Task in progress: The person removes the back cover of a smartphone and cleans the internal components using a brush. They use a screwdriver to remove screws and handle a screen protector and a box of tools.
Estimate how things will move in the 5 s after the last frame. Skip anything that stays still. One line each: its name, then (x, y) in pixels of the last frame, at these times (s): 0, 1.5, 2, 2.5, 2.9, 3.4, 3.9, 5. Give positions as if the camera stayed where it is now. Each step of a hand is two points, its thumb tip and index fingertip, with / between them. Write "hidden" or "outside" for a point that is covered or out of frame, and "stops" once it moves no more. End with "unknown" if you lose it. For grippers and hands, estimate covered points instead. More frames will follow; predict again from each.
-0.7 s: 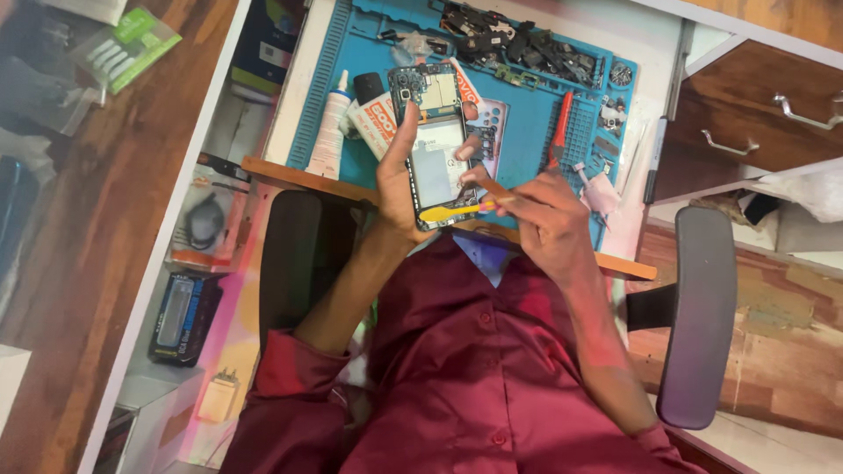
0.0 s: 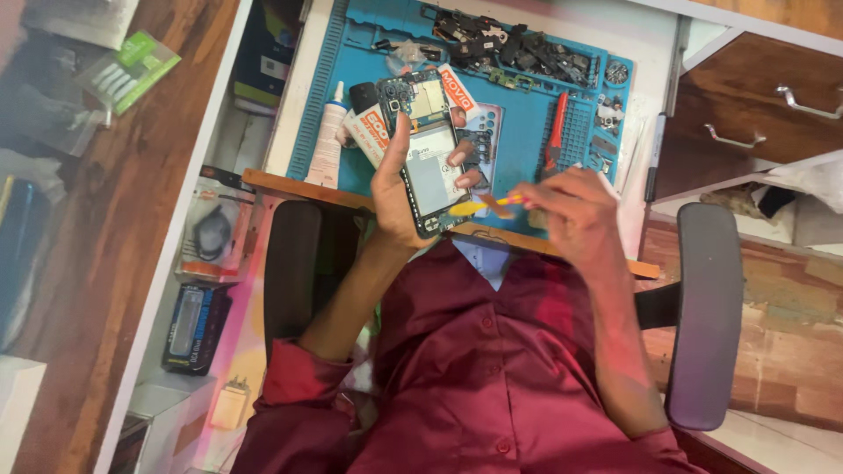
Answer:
opened Samsung smartphone: (428, 153) (502, 143) (486, 110) (496, 111) (472, 110) (478, 92) (457, 129) (441, 134)
yellow and pink toothbrush: (507, 201) (649, 244) (611, 207) (596, 195) (648, 177) (667, 120) (645, 126) (649, 147)
left hand: (398, 116)/(448, 110) (439, 45)/(555, 83) (439, 22)/(533, 61) (453, 30)/(521, 26) (422, 16)/(508, 40) (427, 25)/(507, 25) (435, 80)/(494, 97) (423, 85)/(452, 101)
right hand: (542, 197)/(519, 188) (655, 238)/(643, 241) (606, 223)/(586, 199) (625, 206)/(580, 178) (673, 191)/(642, 164) (656, 131)/(679, 88) (638, 137)/(651, 120) (468, 199)/(470, 170)

